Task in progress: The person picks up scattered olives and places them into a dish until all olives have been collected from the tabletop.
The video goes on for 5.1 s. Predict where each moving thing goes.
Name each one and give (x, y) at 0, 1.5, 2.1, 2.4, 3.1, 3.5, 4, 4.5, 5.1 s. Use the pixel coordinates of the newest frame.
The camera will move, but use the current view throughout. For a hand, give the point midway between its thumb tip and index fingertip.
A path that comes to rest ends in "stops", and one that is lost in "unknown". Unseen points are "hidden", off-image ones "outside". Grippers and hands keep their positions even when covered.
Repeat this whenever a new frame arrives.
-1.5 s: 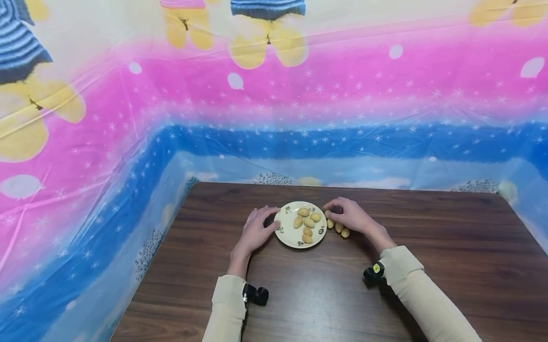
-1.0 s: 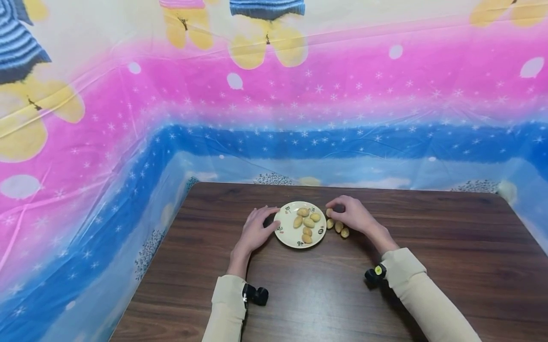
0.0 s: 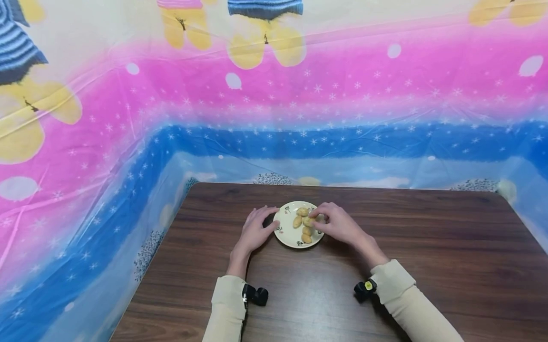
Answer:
yellow-green olive: (312, 220) (291, 231) stops
yellow-green olive: (329, 224) (329, 224) (329, 224) (329, 224) (329, 223) (329, 223) (317, 229) (305, 233) (297, 235)
right hand: (303, 218) (300, 223) (315, 220) (319, 220) (319, 220) (319, 221) (307, 227) (296, 231) (289, 232)

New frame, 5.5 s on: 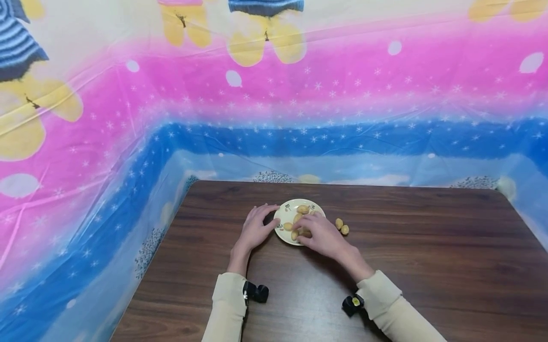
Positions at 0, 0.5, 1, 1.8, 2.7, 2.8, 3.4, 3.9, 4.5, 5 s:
yellow-green olive: (339, 223) hidden hidden (339, 224) (334, 223) (331, 224) (319, 226) stops
right hand: (289, 231) (303, 225) (318, 222) (327, 222) (322, 220) (320, 220) (309, 224) (314, 222) (327, 224) (334, 226)

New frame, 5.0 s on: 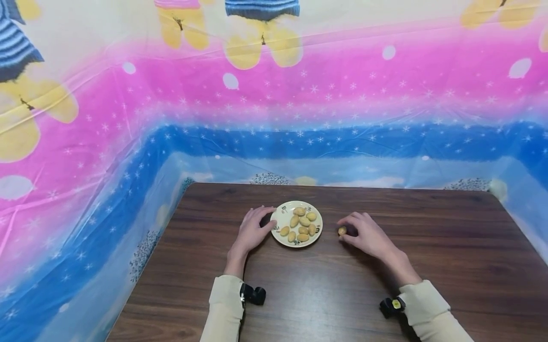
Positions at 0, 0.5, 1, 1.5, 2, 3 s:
yellow-green olive: (342, 231) (342, 230) (333, 227) (323, 224) (312, 219) (289, 217)
right hand: (331, 227) (332, 227) (323, 225) (314, 221) (303, 217) (281, 215)

